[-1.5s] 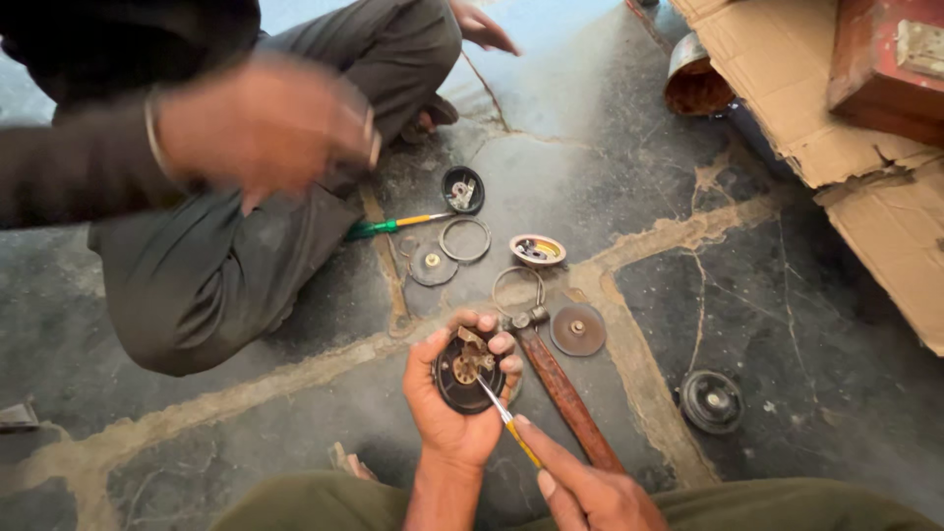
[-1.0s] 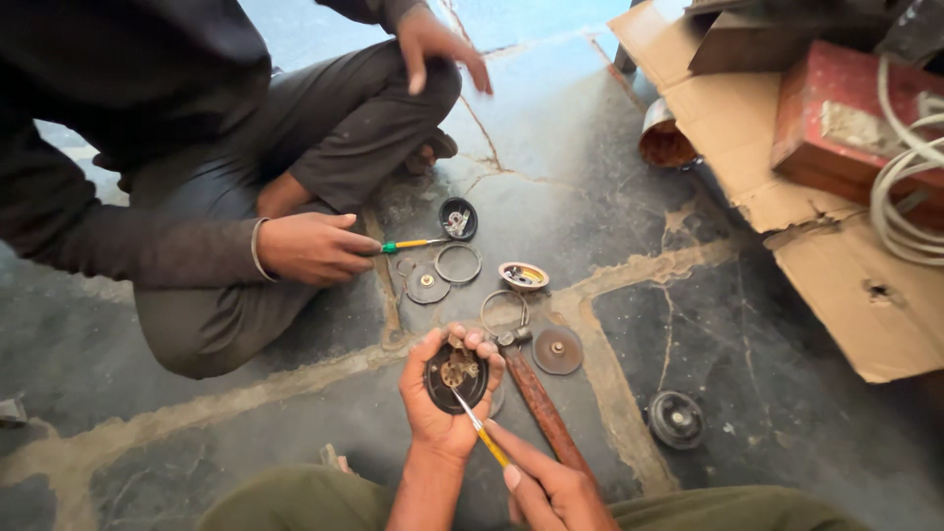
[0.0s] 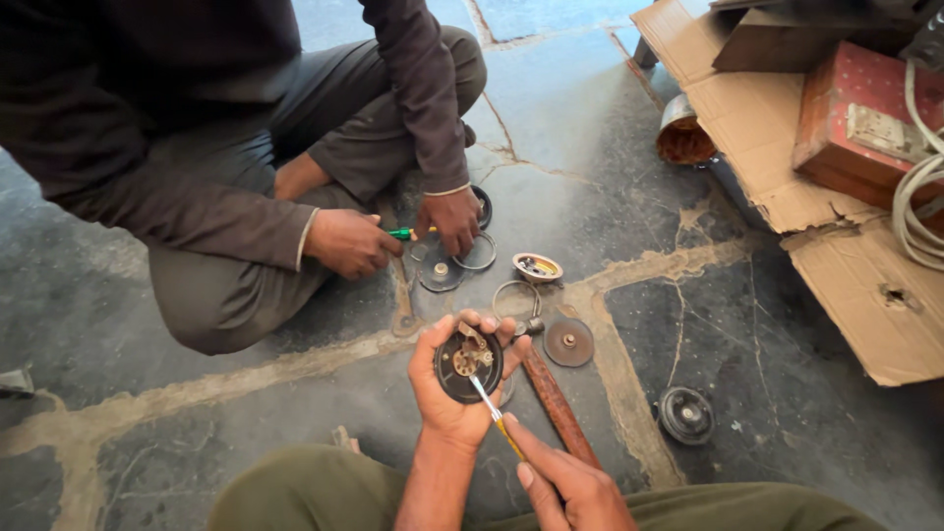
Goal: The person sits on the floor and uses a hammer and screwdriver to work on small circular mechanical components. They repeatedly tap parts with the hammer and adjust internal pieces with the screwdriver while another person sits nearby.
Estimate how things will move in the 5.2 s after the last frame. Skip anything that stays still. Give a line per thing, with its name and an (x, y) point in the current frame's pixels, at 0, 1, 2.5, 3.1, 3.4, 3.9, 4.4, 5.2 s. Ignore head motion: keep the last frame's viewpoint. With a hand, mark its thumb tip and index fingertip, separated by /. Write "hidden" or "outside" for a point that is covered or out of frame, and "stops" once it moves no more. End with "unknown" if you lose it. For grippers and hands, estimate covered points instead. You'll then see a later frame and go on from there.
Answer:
black round housing with brass mechanism: (468, 364) (443, 372) (428, 368) (422, 359) (418, 361) (438, 367) (465, 400) (418, 417)
yellow and black screwdriver: (504, 431) (473, 398) (466, 442) (462, 433) (474, 434) (492, 426) (502, 433) (464, 458)
left hand: (443, 324)/(469, 323) (413, 332)/(431, 334) (398, 321)/(423, 325) (376, 318)/(426, 300) (375, 316)/(423, 313) (398, 317)/(455, 320) (453, 351)/(482, 364) (399, 371)/(427, 371)
right hand: (525, 468)/(512, 414) (491, 457)/(483, 410) (485, 485)/(470, 439) (479, 477)/(470, 431) (489, 464)/(484, 412) (511, 475)/(498, 417) (522, 487)/(506, 435) (471, 503)/(476, 460)

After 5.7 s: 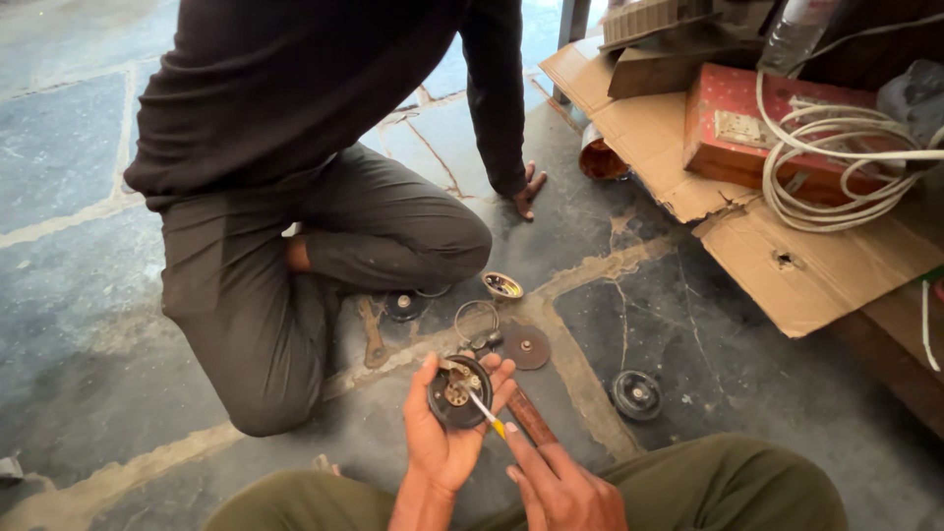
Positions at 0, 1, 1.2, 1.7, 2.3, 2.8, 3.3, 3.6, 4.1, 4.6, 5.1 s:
black round housing with brass mechanism: (459, 392) (403, 422) (395, 427) (428, 374) (414, 366) (467, 401) (482, 369) (465, 357) (451, 343) stops
yellow and black screwdriver: (500, 429) (531, 391) (515, 398) (525, 390) (538, 343) stops
thin metal wrench: hidden hidden hidden hidden hidden (489, 329) (477, 318) (467, 312) (477, 333) (488, 354) (498, 376)
left hand: (429, 360)/(471, 356) (362, 417)/(406, 336) (380, 466)/(408, 346) (405, 350)/(417, 324) (431, 363)/(430, 343) (463, 408)/(467, 392) (476, 379)/(487, 341) (474, 369)/(474, 339) (437, 329)/(451, 320) (432, 325)/(448, 319) (432, 328)/(459, 323)
right hand: (516, 475)/(507, 428) (526, 422)/(534, 404) (512, 408)/(526, 394) (535, 393)/(545, 369) (558, 401)/(557, 380) (509, 380)/(526, 361) (487, 341)/(496, 330) (473, 334)/(477, 327) (466, 346)/(472, 331) (458, 330)/(465, 303) (501, 367)/(496, 352)

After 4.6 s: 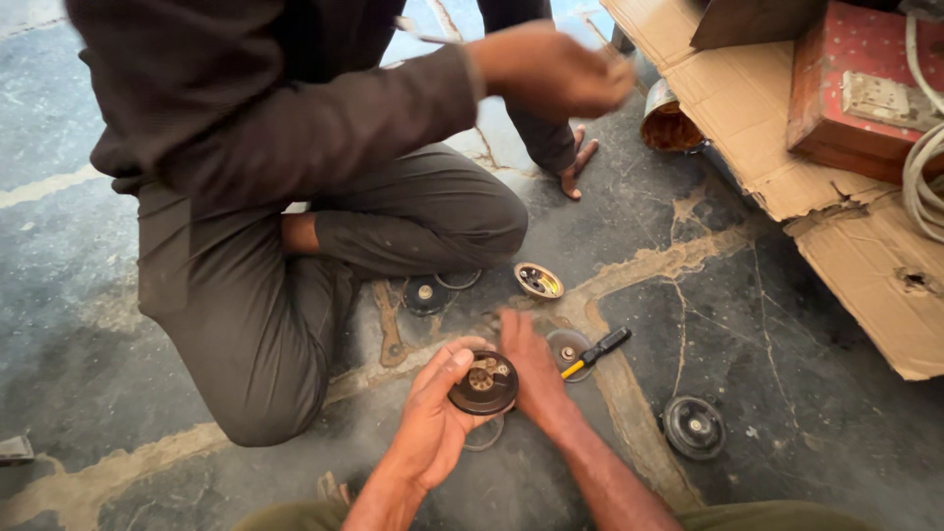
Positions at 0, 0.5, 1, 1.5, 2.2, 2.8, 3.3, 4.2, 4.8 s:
black round housing with brass mechanism: (482, 382) (490, 393) (487, 406) (470, 380) (469, 363) (500, 366) (494, 364) stops
wooden-handled ball-peen hammer: (558, 431) (558, 431) (558, 431) (558, 431) (650, 441) (657, 404) (541, 406) (545, 415) (557, 401)
thin metal wrench: (522, 371) (534, 398) (529, 435) stops
left hand: (461, 358)/(480, 349) (461, 368)/(495, 358) (485, 404)/(475, 378) (468, 375)/(457, 357) (464, 366)/(447, 350) (498, 365)/(485, 346) (488, 367)/(482, 340) (492, 370)/(485, 342) (487, 375)/(478, 344)
right hand: (489, 345)/(498, 313) (539, 391)/(532, 371) (557, 448)/(533, 410) (562, 445)/(569, 411) (598, 431)/(590, 412) (628, 408)/(651, 349) (522, 404)/(523, 345) (526, 420)/(521, 357) (542, 406)/(544, 347)

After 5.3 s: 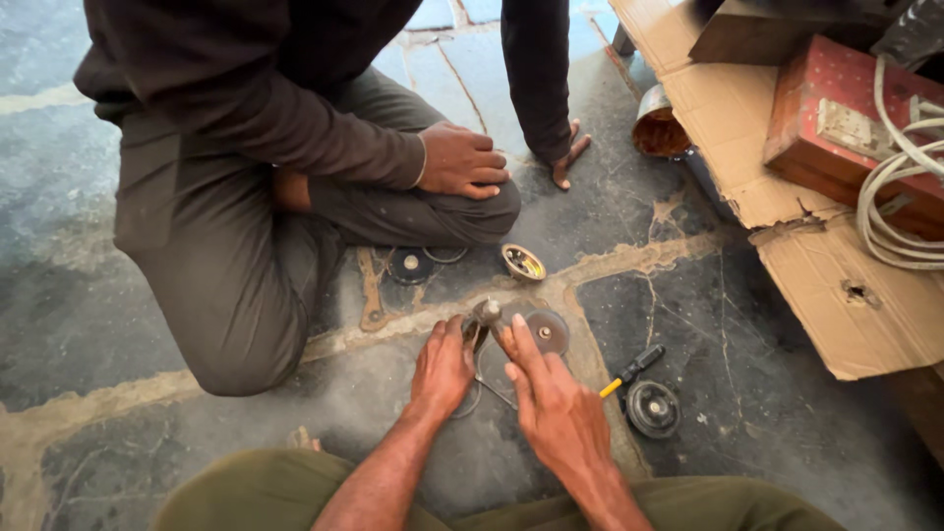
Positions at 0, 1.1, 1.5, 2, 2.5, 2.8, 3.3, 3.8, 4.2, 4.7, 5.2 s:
black round housing with brass mechanism: (474, 336) (473, 337) (475, 335) (483, 331) (483, 354) (486, 375) (478, 374) (496, 392) (501, 386) (507, 385) (510, 383)
wooden-handled ball-peen hammer: (528, 367) (526, 371) (530, 367) (571, 380) (577, 402) (567, 384) stops
thin metal wrench: (499, 395) (499, 395) (499, 395) (499, 395) (499, 395) (516, 415) (551, 405) (561, 402) (554, 384) (553, 381) (551, 373)
left hand: (467, 343)/(457, 314) (468, 343)/(461, 315) (467, 344)/(461, 315) (468, 347)/(474, 306) (458, 373)/(476, 327) (461, 394)/(484, 352) (467, 371)/(474, 346) (479, 396)/(500, 369) (523, 411)/(502, 367) (531, 412)/(509, 368) (527, 403)/(516, 371)
right hand: (513, 373)/(519, 322) (510, 373)/(519, 322) (514, 371)/(522, 322) (543, 369)/(550, 327) (519, 416)/(537, 394) (543, 429)/(538, 421) (572, 413)/(585, 405) (561, 380)/(565, 371) (561, 378)/(560, 370) (558, 383)/(554, 374) (551, 363)/(554, 356)

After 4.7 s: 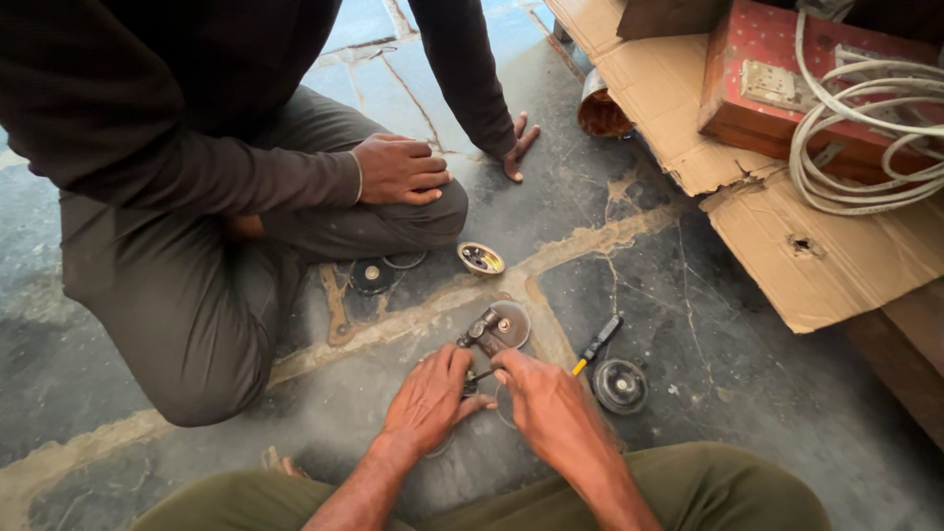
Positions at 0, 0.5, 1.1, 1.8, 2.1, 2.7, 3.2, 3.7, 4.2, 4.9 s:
wooden-handled ball-peen hammer: (518, 372) (518, 372) (518, 372) (518, 372) (518, 372) (518, 372) (538, 369) (536, 372) (516, 393) (507, 390)
thin metal wrench: (485, 373) (483, 365) (480, 376) (469, 370) (469, 369) (473, 371) (457, 359) stops
left hand: (492, 406)/(467, 365) (489, 397)/(475, 367) (480, 384)/(462, 363) (482, 391)/(468, 358) (483, 390)/(466, 359) (481, 381)/(460, 362) (479, 373)/(456, 357) stops
right hand: (503, 374)/(500, 366) (494, 356)/(497, 349) (516, 378)/(512, 335) (484, 365)/(485, 358) (478, 365)/(481, 360) (494, 376)/(495, 339) (506, 362)/(512, 327) (522, 389)/(529, 310) (512, 416)/(506, 337) (501, 409)/(488, 332)

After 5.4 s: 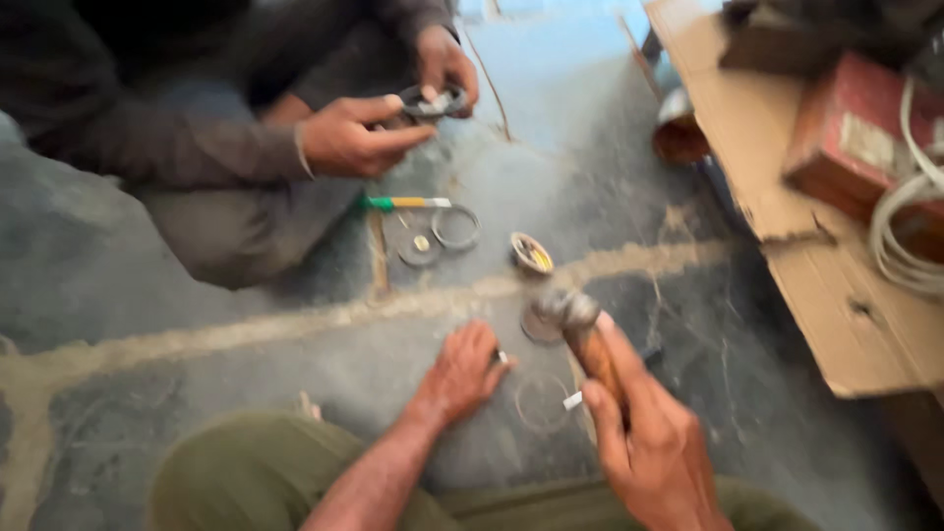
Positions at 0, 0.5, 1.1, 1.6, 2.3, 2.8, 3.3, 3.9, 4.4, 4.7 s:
black round housing with brass mechanism: hidden (498, 362) (497, 358) (499, 347) (495, 355) (490, 350) (493, 342) (490, 336) stops
wooden-handled ball-peen hammer: (602, 369) (549, 358) (563, 361) (616, 352) (609, 354) (604, 349) (570, 354) (532, 360) (547, 343) (542, 354)
thin metal wrench: (500, 357) (510, 355) (517, 357) (545, 341) (547, 351) (553, 349) (524, 404) stops
left hand: (512, 371)/(497, 350) (505, 374)/(496, 348) (517, 375)/(506, 337) (501, 334)/(497, 316) (510, 346)/(489, 333) (495, 353)/(479, 317) (487, 352)/(477, 331) (487, 334)/(486, 324) (484, 328)/(486, 309) (480, 333)/(482, 310)
right hand: (589, 378)/(608, 313) (521, 366)/(541, 359) (534, 365)/(551, 362) (572, 351)/(577, 347) (566, 352)/(576, 352) (571, 349)/(580, 353) (541, 355)/(564, 346) (523, 362)/(534, 338) (540, 347)/(556, 311) (530, 354)/(545, 319)

